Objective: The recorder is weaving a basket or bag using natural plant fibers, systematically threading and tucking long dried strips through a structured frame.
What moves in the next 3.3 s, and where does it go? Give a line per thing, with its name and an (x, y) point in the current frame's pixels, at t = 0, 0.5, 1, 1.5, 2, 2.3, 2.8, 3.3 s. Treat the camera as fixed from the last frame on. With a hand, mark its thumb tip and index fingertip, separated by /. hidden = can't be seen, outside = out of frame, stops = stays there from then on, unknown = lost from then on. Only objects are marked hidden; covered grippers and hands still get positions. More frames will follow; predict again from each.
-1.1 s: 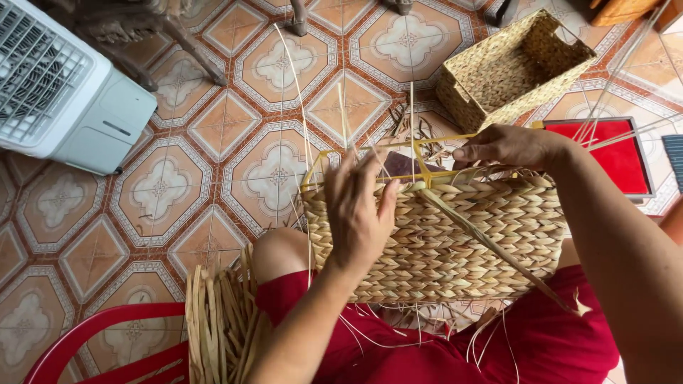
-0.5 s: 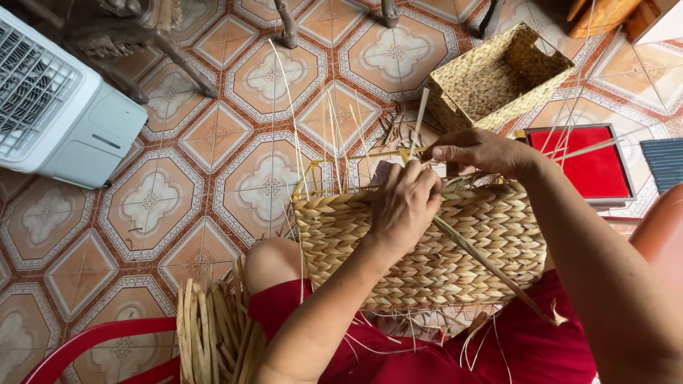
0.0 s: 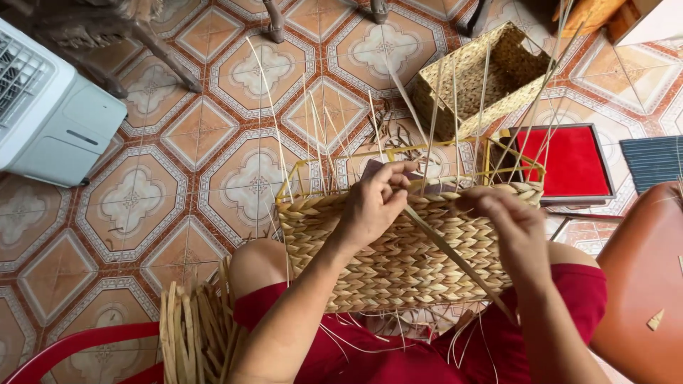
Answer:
long dried fiber strip: (459, 260) (449, 256) (429, 270) (417, 208) (413, 176) (490, 169) (467, 203) (434, 196)
long dried fiber strip: (412, 176) (387, 197) (459, 212) (456, 224) (454, 237) (463, 237) (439, 217) (469, 220)
left hand: (409, 197)/(414, 171) (377, 208)/(379, 203) (394, 209)/(408, 194) (404, 201)/(405, 196) (407, 177)/(407, 179) (424, 192)/(430, 179) stops
right hand: (487, 200)/(471, 195) (447, 229)/(437, 215) (462, 217)/(443, 203) (458, 195)/(447, 174) (432, 210)/(422, 196) (467, 194)/(471, 164) (456, 235)/(448, 218) (457, 195)/(444, 173)

